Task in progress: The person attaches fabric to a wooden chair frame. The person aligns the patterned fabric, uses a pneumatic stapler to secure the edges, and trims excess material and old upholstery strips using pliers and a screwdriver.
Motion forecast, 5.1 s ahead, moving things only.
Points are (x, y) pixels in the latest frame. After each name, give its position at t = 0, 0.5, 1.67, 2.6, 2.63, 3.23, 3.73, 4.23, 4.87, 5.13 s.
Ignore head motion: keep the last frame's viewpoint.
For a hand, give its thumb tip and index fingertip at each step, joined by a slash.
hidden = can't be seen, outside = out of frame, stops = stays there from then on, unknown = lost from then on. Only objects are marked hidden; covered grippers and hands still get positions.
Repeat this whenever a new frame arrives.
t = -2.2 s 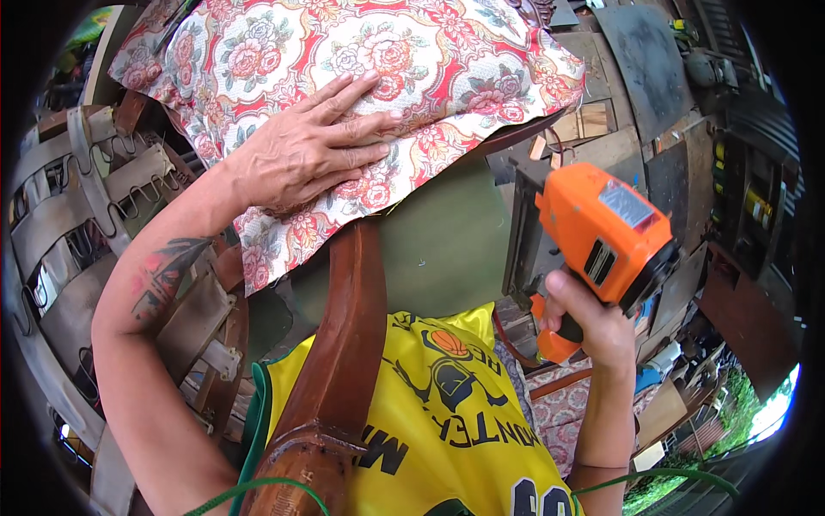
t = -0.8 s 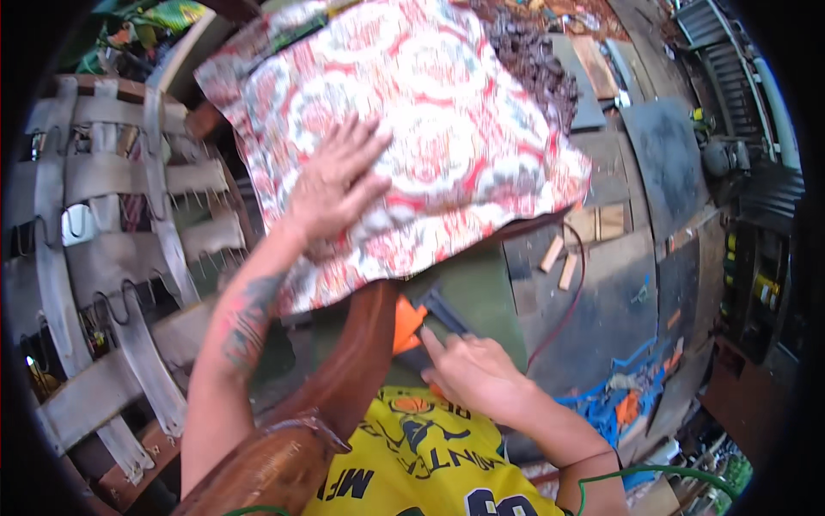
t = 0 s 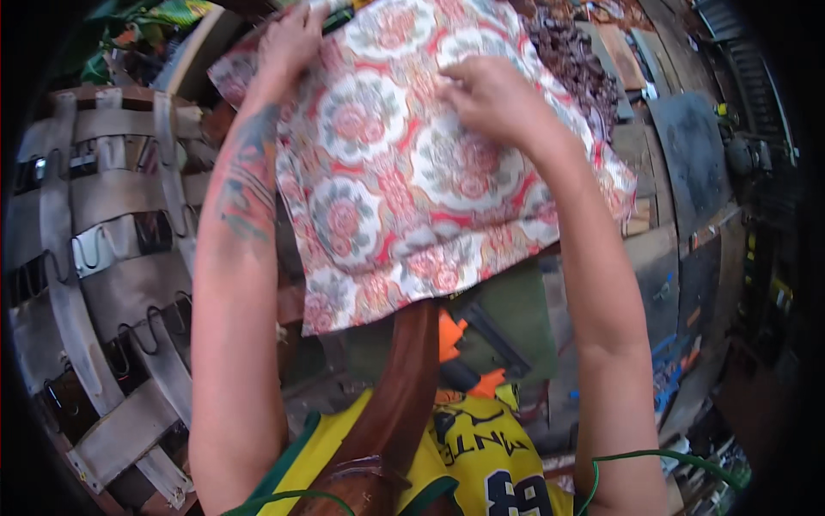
yellow-handled screwdriver: hidden (281, 63) outside outside outside (526, 314) (517, 322) (494, 320) (468, 308) (475, 306)
red and white floral fabric: (412, 155) (412, 155) (412, 155) (412, 155) (412, 155) (412, 155) (412, 155) (412, 155) (434, 207) (430, 208)
left hand: (314, 10)/(304, 6) (351, 9)/(351, 8) outside (365, 5)/outside (373, 7)/outside (515, 296)/(524, 283) (371, 176)/(366, 135) (393, 204)/(382, 155) (433, 277)/(432, 259) (446, 296)/(455, 263)
right hand: (438, 86)/(440, 72) (574, 149)/(575, 138) (598, 375)/(599, 371) (550, 416)/(552, 412) (553, 413)/(555, 410) (561, 385)/(597, 360) (515, 358)/(516, 335) (498, 371)/(491, 349) (492, 362)/(479, 315) (501, 358)/(486, 315)

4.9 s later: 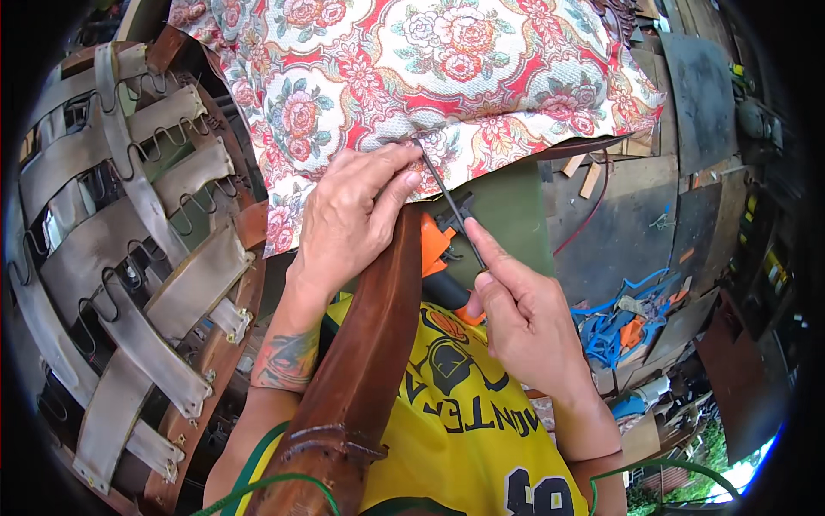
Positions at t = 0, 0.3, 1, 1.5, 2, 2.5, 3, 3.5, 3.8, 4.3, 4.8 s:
yellow-handled screwdriver: (456, 214) (462, 208) (507, 183) (505, 180) (484, 180) (477, 183) (491, 190) (495, 183) (494, 177) (485, 178) (478, 191)
left hand: (412, 177)/(412, 155) (429, 199)/(439, 159) (431, 197)/(452, 153) (433, 203)/(450, 157) (432, 205)/(447, 162) (431, 205)/(448, 162) (429, 200)/(449, 159) stops
right hand: (486, 283)/(470, 224) (497, 279)/(478, 225) (543, 202)/(516, 190) (532, 202)/(514, 190) (523, 221)/(497, 187) (538, 246)/(505, 189) (526, 235)/(509, 205) (529, 226)/(512, 199) (535, 214)/(530, 247) (535, 233)/(498, 192) (528, 267)/(506, 205)

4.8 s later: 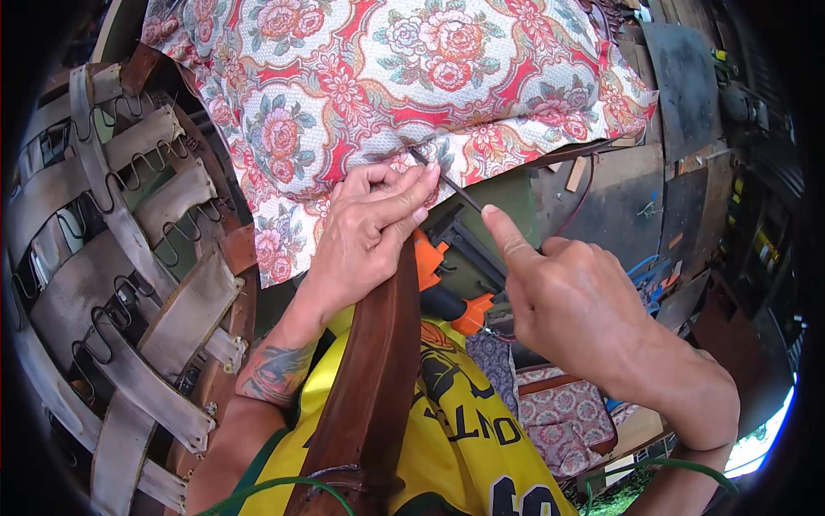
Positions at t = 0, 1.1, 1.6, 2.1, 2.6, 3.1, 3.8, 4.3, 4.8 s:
yellow-handled screwdriver: (472, 204) (464, 212) (486, 219) (466, 217) (465, 219) (331, 123) (304, 35) (311, 12) (311, 12)
green and black long-nose pliers: hidden hidden hidden hidden hidden outside outside outside (507, 249)
red and white floral fabric: (397, 93) (398, 94) (398, 89) (399, 87) (404, 87) (394, 8) stops
left hand: (417, 213)/(436, 170) (415, 213)/(432, 179) (415, 213)/(435, 180) (411, 210)/(431, 182) (408, 209)/(429, 181) (276, 90)/(320, 72) outside outside (509, 176)/(523, 152)
right hand: (527, 279)/(501, 217) (494, 294)/(489, 234) (508, 248)/(486, 228) (487, 282)/(481, 237) (482, 284)/(481, 233) (382, 227)/(378, 171) (362, 47)/(349, 39) outside (485, 270)/(478, 249)

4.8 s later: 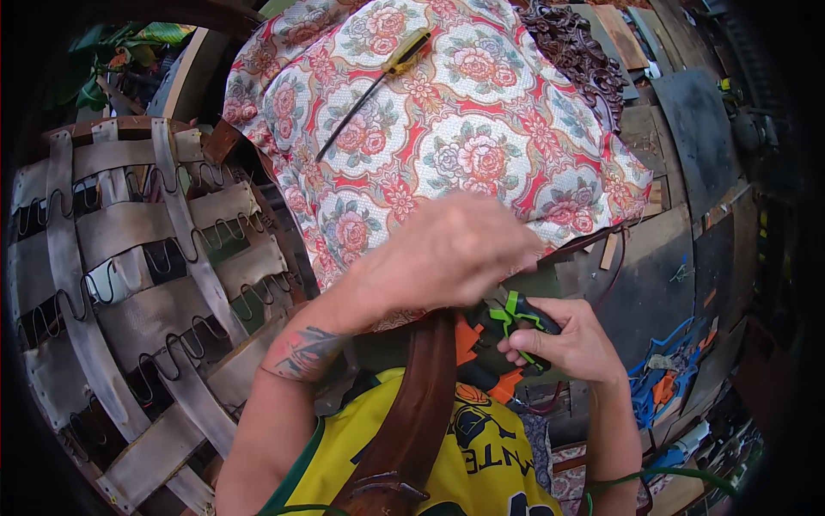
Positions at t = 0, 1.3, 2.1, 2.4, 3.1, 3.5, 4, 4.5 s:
green and black long-nose pliers: (516, 322) (485, 316) (493, 311) (492, 311) (486, 305) (491, 303) (499, 303) (495, 314)
red and white floral fabric: (419, 142) (438, 197) stops
left hand: (521, 269)/(531, 249) (446, 271)/(443, 267) (450, 274)/(450, 263) (451, 281)/(452, 266) (444, 271)/(439, 253) stops
right hand: (507, 342)/(503, 327) (488, 337)/(478, 336) (513, 315)/(470, 339) (510, 316)/(483, 338) (488, 349)/(510, 369) (509, 337)/(518, 330) (525, 325)/(535, 318) (487, 347)/(494, 360)

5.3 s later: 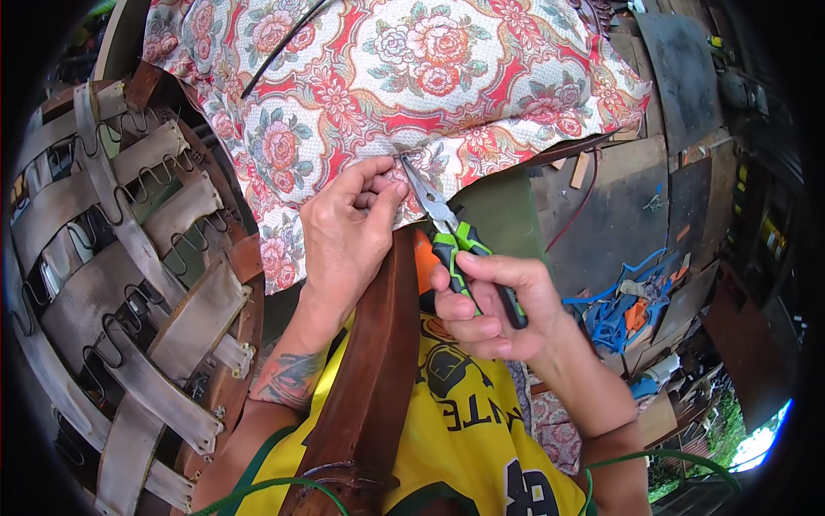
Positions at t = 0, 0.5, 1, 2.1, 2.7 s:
green and black long-nose pliers: (454, 240) (433, 240) (597, 253) outside hidden
red and white floral fabric: (387, 97) (387, 94) (389, 93) (370, 88) (415, 91)
left hand: (396, 184)/(386, 161) (393, 185)/(383, 161) (389, 179)/(381, 160) (274, 49)/(259, 31) (408, 114)/(404, 49)
right hand: (464, 250)/(442, 281) (454, 253)/(445, 276) (594, 293)/(546, 235) outside (481, 203)/(474, 176)

